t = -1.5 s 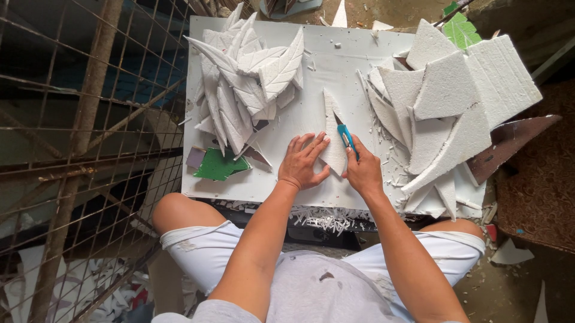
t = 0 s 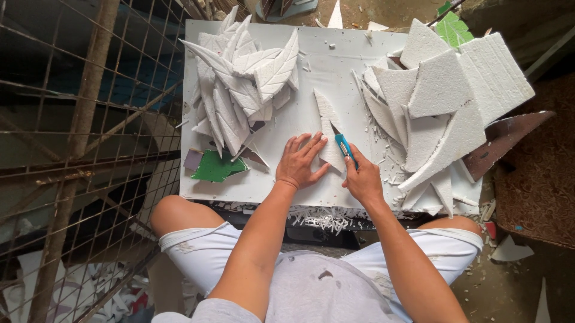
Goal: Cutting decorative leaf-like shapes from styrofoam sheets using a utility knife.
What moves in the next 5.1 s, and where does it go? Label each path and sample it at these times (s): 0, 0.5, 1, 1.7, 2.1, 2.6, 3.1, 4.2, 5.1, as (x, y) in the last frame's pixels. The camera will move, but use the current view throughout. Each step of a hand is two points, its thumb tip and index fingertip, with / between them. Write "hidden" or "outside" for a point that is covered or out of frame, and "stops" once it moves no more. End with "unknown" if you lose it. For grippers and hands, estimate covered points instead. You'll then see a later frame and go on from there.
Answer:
blue utility knife: (342, 144) (344, 147) (344, 150) (345, 154) (346, 157) (347, 160) (348, 164) (351, 173) (351, 179)
right hand: (349, 157)/(350, 145) (351, 161)/(351, 148) (350, 163)/(351, 151) (351, 169)/(351, 155) (352, 171)/(351, 157) (353, 177)/(352, 162) (354, 180)/(353, 165) (357, 189)/(356, 174) (357, 195)/(356, 181)

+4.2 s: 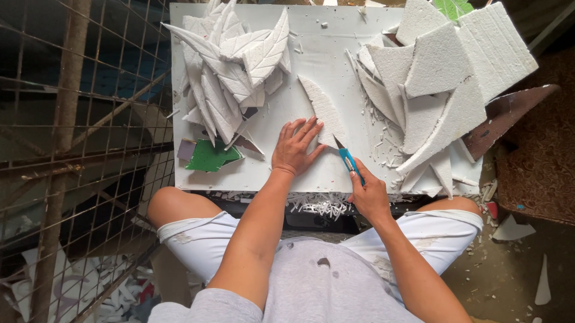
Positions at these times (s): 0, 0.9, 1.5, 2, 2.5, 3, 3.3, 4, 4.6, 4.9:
blue utility knife: (347, 158) (348, 163) (364, 176) (334, 99) (335, 105) (345, 107) (334, 102) (332, 101) (330, 102) (332, 109)
left hand: (324, 146)/(322, 124) (324, 146)/(322, 124) (323, 146)/(322, 124) (318, 147)/(321, 124) (313, 152)/(318, 126) (311, 149)/(317, 126) (312, 150)/(317, 127) stops
right hand: (353, 173)/(352, 159) (353, 180)/(353, 166) (371, 193)/(369, 179) (341, 114)/(340, 100) (341, 120)/(339, 109) (349, 123)/(351, 110) (338, 119)/(338, 103) (338, 117)/(337, 101) (337, 116)/(336, 100) (338, 124)/(337, 108)

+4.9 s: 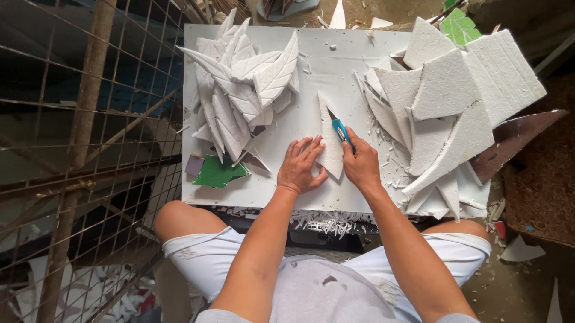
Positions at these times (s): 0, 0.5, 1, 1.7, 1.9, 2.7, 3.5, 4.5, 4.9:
blue utility knife: (340, 128) (341, 138) (342, 143) (344, 155) (345, 159) (346, 172) (347, 184) (363, 181) (332, 120)
right hand: (346, 144)/(344, 127) (347, 153)/(347, 138) (347, 157)/(347, 143) (349, 170)/(349, 155) (349, 174)/(348, 159) (350, 187)/(350, 171) (351, 200)/(351, 183) (366, 201)/(367, 181) (339, 138)/(339, 119)

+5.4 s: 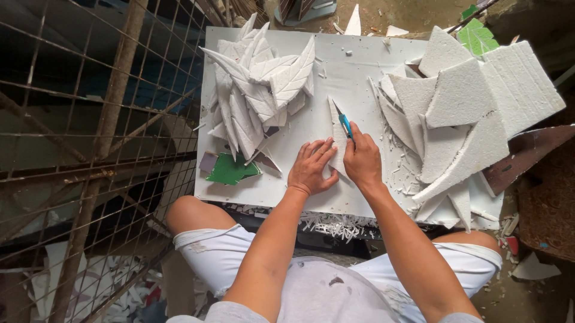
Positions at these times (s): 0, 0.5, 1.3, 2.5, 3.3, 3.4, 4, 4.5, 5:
blue utility knife: (345, 123) (344, 128) (348, 144) (353, 169) (369, 215) (379, 214) (355, 234) (355, 146) (388, 205)
curved white styrofoam leaf piece: (340, 140) (339, 140) (341, 138) (343, 137) (343, 139) (343, 139) (345, 144) (342, 142) (363, 186)
long thin styrofoam sliver: hidden hidden hidden hidden (346, 180) (346, 180) (332, 229) (335, 238) (335, 238)
left hand: (334, 172)/(337, 148) (335, 172)/(337, 148) (334, 171)/(337, 148) (336, 171)/(338, 147) (334, 172)/(336, 148) (334, 172)/(335, 147) (296, 165)/(296, 151) (161, 218)/(173, 214) (168, 256)/(180, 243)
right hand: (350, 140)/(351, 123) (349, 146)/(349, 128) (354, 160)/(354, 143) (356, 185)/(358, 168) (369, 235)/(373, 217) (371, 230)/(371, 235) (347, 266)/(359, 252) (337, 164)/(359, 161) (384, 216)/(394, 207)

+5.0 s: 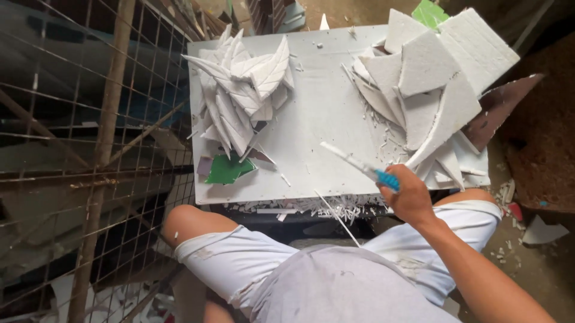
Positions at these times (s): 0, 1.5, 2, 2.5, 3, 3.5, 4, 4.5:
blue utility knife: (382, 177) (362, 128) (341, 133) (328, 133) (330, 140) (335, 149) (328, 134) (332, 148)
curved white styrofoam leaf piece: (354, 161) (324, 132) (322, 129) (317, 128) (319, 129) (322, 129) (316, 128) (321, 127)
left hand: (178, 267)/(189, 254) (332, 162)/(328, 137) (331, 163)/(322, 136) stops
right hand: (380, 189)/(387, 177) (341, 146)/(354, 142) (341, 151)/(343, 140) (332, 149)/(331, 132) (334, 158)/(334, 138) (340, 166)/(340, 147) (333, 151)/(333, 133) (336, 166)/(337, 146)

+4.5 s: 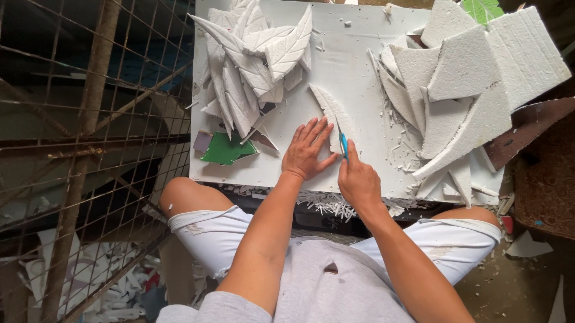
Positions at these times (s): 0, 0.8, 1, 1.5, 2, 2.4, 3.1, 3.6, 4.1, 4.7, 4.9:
blue utility knife: (343, 143) (345, 128) (345, 128) (343, 127) (345, 130) (347, 136) (356, 136) (348, 128) (354, 127) stops
right hand: (344, 164)/(349, 141) (347, 143)/(350, 127) (347, 143)/(350, 127) (347, 142)/(349, 125) (349, 145)/(350, 130) (350, 151)/(350, 135) (358, 152)/(360, 133) (351, 142)/(352, 126) (354, 145)/(360, 124) stops

